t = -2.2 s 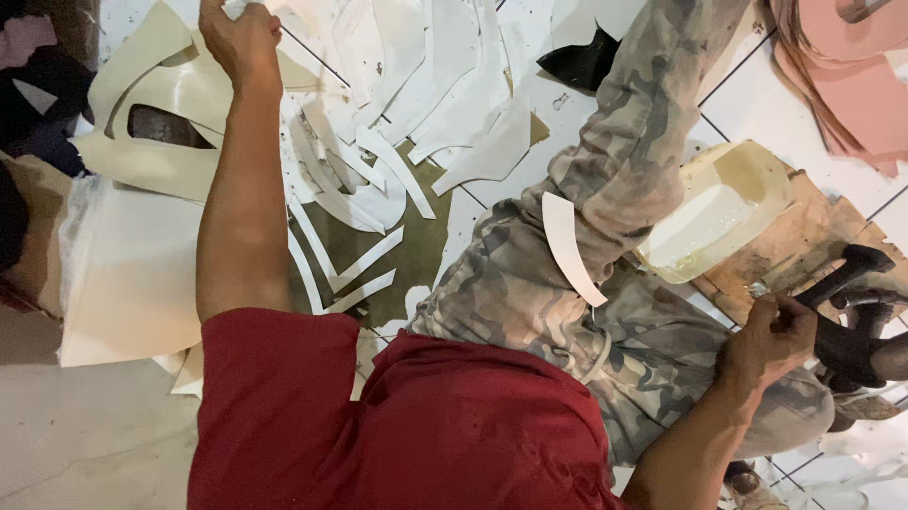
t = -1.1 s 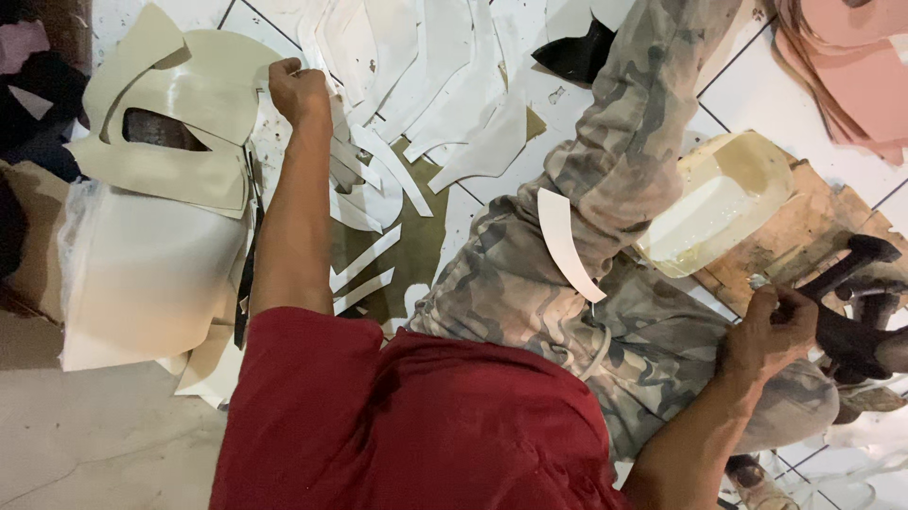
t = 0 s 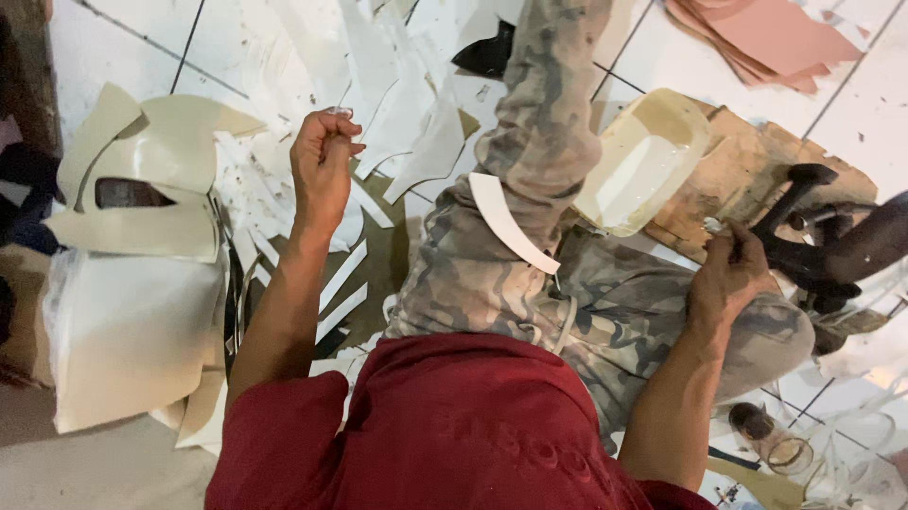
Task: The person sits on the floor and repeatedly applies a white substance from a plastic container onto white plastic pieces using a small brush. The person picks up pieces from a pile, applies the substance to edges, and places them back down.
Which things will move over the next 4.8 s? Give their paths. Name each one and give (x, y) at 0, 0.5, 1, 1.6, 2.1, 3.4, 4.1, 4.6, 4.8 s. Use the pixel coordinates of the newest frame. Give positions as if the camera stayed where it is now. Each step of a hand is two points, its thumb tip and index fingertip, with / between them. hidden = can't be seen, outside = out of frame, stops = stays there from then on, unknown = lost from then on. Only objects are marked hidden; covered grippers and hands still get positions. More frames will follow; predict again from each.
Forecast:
white angled plastic strip: hidden hidden hidden hidden hidden (557, 33) (605, 127) (630, 115) (648, 110)
small white-tipped glue brush: (714, 225) (727, 219) (720, 215) (714, 197) (712, 198) (721, 217) stops
left hand: (340, 143)/(353, 133) (517, 137)/(501, 162) outside outside outside (483, 57)/(486, 16) (547, 129)/(548, 98) (560, 124)/(564, 101) (585, 130)/(583, 96)
right hand: (726, 235)/(728, 221) (745, 227)/(738, 230) (735, 223)/(732, 224) (730, 200)/(728, 204) (730, 201)/(728, 204) (734, 225)/(727, 228) stops

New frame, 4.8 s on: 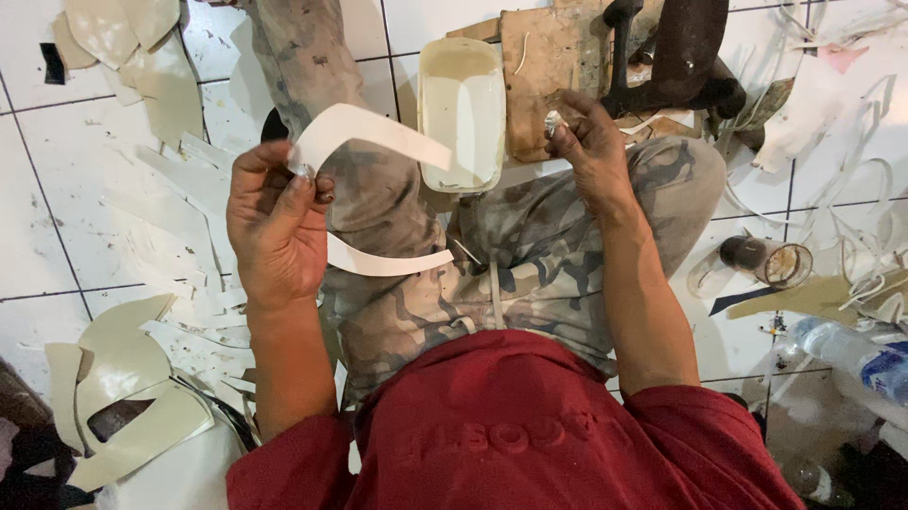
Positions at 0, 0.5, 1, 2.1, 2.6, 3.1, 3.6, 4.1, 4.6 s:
white angled plastic strip: (348, 120) (351, 124) (346, 115) (412, 92) (450, 113) (454, 115) (447, 128) (436, 158) (434, 166)
small white-tipped glue brush: (553, 122) (559, 117) (508, 129) (471, 141) (456, 142) (441, 184) (452, 147) (435, 178) (450, 146)
left hand: (304, 178)/(285, 151) (303, 167)/(301, 145) (330, 184)/(319, 155) (412, 162)/(412, 120) (430, 181)/(432, 131) (431, 184)/(436, 133) (436, 197)/(440, 135) (439, 201)/(444, 135) (437, 216)/(435, 138)
right hand: (558, 129)/(563, 102) (561, 121)/(560, 116) (512, 135)/(512, 126) (482, 144)/(480, 139) (473, 150)/(472, 137) (458, 180)/(456, 167) (468, 148)/(467, 135) (446, 170)/(443, 161) (462, 150)/(462, 139)

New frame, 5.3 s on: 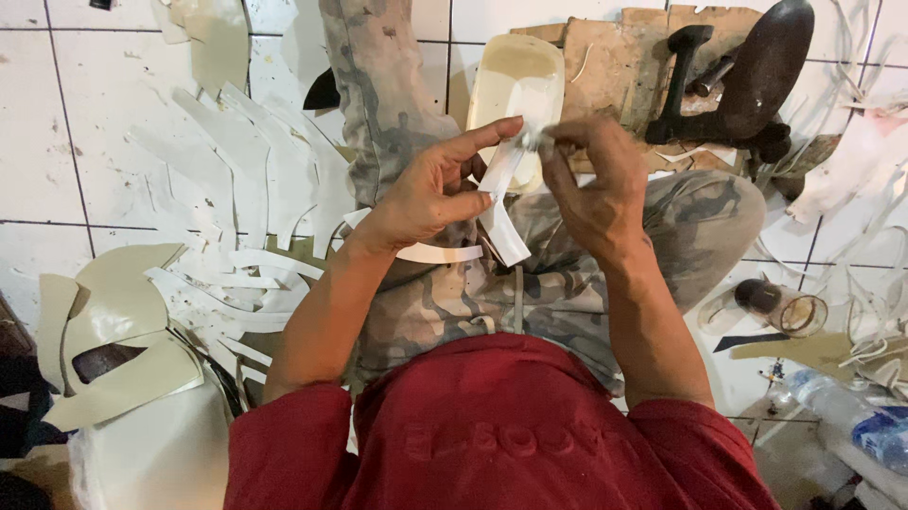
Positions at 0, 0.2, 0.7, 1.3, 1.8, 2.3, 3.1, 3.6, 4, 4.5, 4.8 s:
white angled plastic strip: (491, 195) (491, 207) (489, 225) (476, 234) (469, 236) (447, 151) (489, 61) (528, 76) (528, 82) (530, 96) (536, 108)
small white-tipped glue brush: (533, 139) (512, 165) (540, 136) (551, 131) (537, 147) (507, 153) (527, 140) (510, 157) (525, 151) (522, 151) (515, 160)
left hand: (494, 199)/(519, 120) (496, 201)/(524, 120) (493, 209)/(517, 130) (499, 194)/(515, 124) (492, 198)/(509, 132) (381, 122)/(372, 110) (472, 144)/(473, 118) (492, 159)/(511, 123) (488, 166)/(512, 124) (495, 177)/(511, 139) (495, 196)/(519, 126)
right hand: (542, 149)/(542, 135) (526, 170)/(527, 158) (561, 137)/(563, 125) (563, 135)/(567, 126) (556, 143)/(555, 135) (513, 156)/(513, 147) (535, 143)/(535, 137) (530, 154)/(528, 146) (534, 158)/(533, 154) (540, 146)/(538, 141) (534, 157)/(534, 151)

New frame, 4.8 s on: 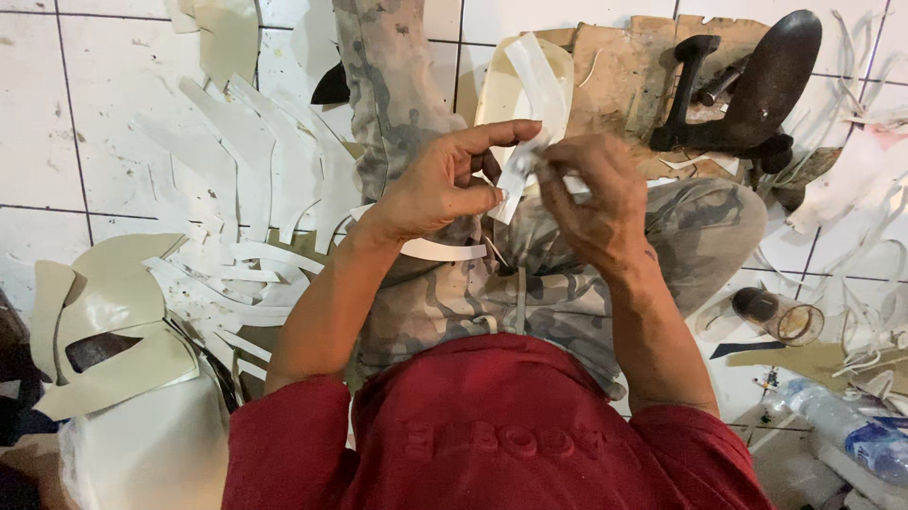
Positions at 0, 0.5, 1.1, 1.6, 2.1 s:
white angled plastic strip: (549, 111) (542, 124) (528, 152) (522, 175) (519, 193)
small white-tipped glue brush: (526, 162) (552, 138) (544, 162) (523, 186) (529, 210)
right hand: (545, 159)/(546, 153) (567, 138)/(567, 130) (554, 159)/(555, 155) (545, 180)/(544, 177) (544, 197)/(544, 194)

